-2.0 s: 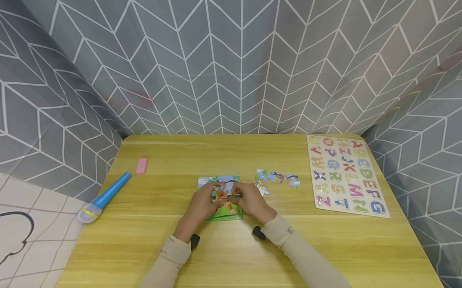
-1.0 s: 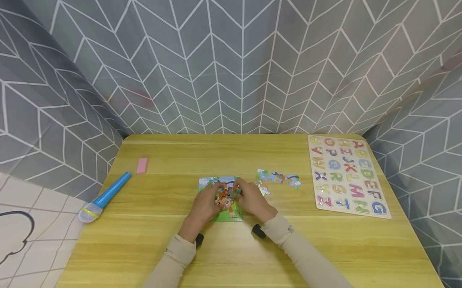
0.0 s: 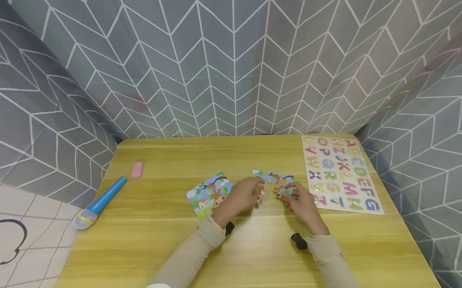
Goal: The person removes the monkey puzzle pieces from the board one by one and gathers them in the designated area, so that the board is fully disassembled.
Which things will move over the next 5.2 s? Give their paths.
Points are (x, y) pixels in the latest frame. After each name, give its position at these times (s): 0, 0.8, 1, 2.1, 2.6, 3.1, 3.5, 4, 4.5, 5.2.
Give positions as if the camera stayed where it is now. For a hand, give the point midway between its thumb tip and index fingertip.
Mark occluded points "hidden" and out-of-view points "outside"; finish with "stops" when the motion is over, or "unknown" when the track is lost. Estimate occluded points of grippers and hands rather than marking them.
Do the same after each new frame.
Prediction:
orange and teal puzzle piece: (284, 191) (293, 197) stops
orange monkey face puzzle piece: (260, 194) (279, 200) stops
left hand: (258, 188) (248, 189) (222, 193) (210, 206) (211, 211) (211, 211) (210, 212) stops
right hand: (283, 192) (298, 195) (293, 194) (224, 210) (222, 212) (218, 214) stops

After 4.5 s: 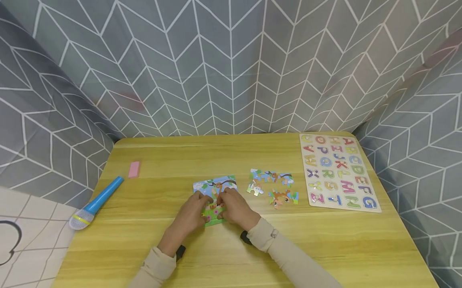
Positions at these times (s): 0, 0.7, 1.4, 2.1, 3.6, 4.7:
small green flower puzzle piece: (206, 214) (207, 214) (206, 212) (205, 212) (251, 208) (251, 208)
green and peach puzzle section: (217, 212) (217, 211) (217, 208) (221, 207) (273, 215) (278, 217)
left hand: (209, 213) (208, 215) (208, 215) (208, 216) (250, 205) (223, 204)
right hand: (215, 214) (215, 214) (211, 210) (211, 211) (271, 211) (274, 215)

